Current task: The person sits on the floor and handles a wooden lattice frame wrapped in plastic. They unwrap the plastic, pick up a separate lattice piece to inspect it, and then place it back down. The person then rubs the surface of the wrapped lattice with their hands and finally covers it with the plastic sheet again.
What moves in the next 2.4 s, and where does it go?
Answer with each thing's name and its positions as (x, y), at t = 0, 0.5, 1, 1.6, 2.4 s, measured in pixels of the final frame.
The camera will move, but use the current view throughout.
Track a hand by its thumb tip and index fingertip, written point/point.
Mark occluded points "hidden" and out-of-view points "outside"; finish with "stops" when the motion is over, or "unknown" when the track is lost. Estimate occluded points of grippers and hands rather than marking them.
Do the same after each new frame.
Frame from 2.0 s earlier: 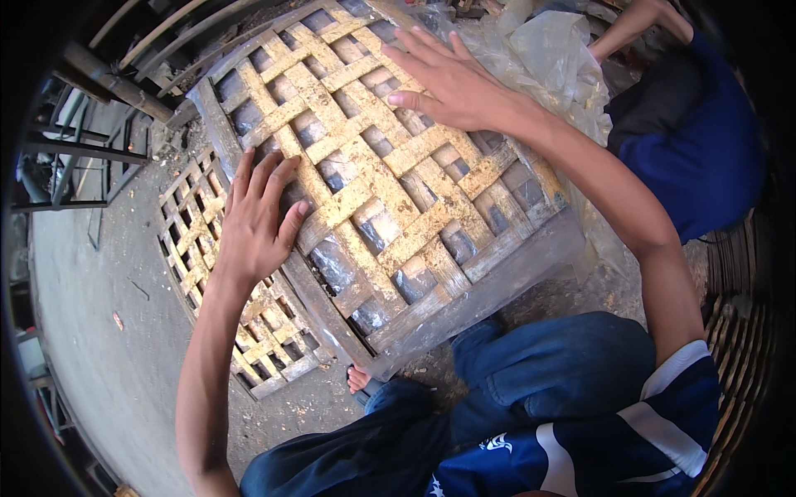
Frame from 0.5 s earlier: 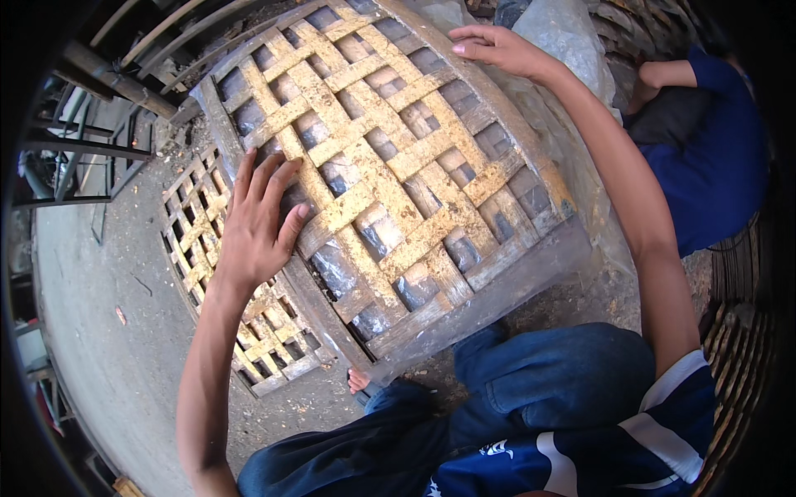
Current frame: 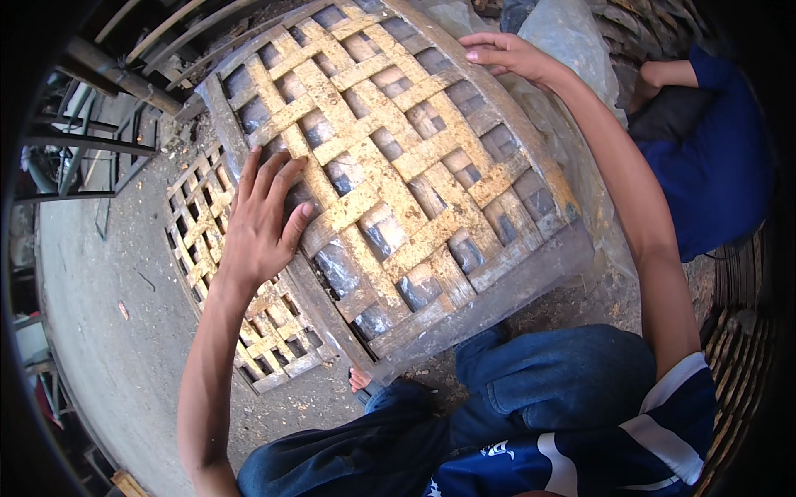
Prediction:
translucent plastic sheet: (550, 118) (550, 118) (550, 118) (550, 118) (544, 101)
left hand: (314, 203)/(296, 160) (313, 203)/(297, 160) (312, 204)/(297, 160) (312, 203)/(298, 161) (299, 194)/(287, 147)
right hand: (465, 57)/(459, 42) (462, 49)/(455, 30) (435, 41)/(436, 8) outside (563, 120)/(571, 109)

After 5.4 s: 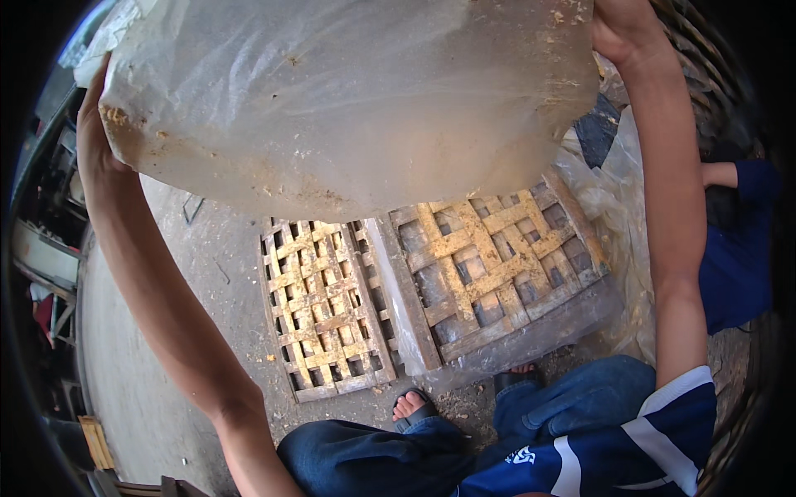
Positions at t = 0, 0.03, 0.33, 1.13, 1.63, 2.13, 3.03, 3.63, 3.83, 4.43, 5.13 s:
translucent plastic sheet: (348, 99) (354, 99) (387, 139) (458, 225) (470, 216) (470, 237) stops
left hand: (109, 72)/(137, 45) (96, 74)/(126, 44) (155, 69)/(191, 55) (355, 180)/(356, 182) (412, 237)/(418, 250) (452, 344)/(432, 378) (413, 288)/(402, 237) (413, 292)/(404, 242) (414, 293)/(405, 241) (415, 294)/(406, 239) (424, 246)/(424, 211)
right hand: outside outside outside (498, 118)/(503, 111) (506, 115)/(509, 99) (503, 118)/(506, 109) (500, 195)/(488, 155) (518, 193)/(511, 152) (523, 196)/(518, 158) (503, 171)/(500, 140) (477, 201)/(471, 165)

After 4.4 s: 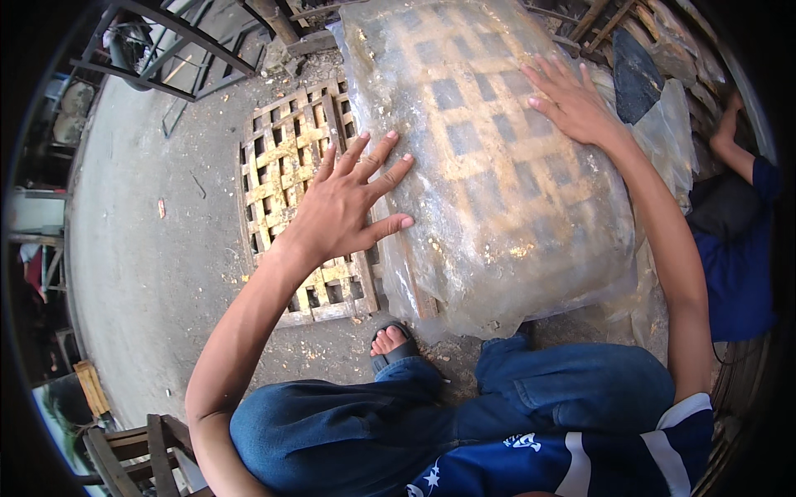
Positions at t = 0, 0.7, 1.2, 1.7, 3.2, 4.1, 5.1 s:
left hand: (414, 226)/(411, 158) (436, 171)/(441, 127) (284, 114)/(269, 90) (289, 98)/(274, 81) (273, 85)/(261, 79) (390, 90)/(382, 55) (465, 184)/(473, 135)
right hand: (536, 102)/(537, 68) (502, 128)/(501, 86) (501, 127)/(497, 86) (503, 128)/(497, 86) (508, 136)/(501, 94) (512, 135)/(505, 94) (421, 37)/(421, 9)

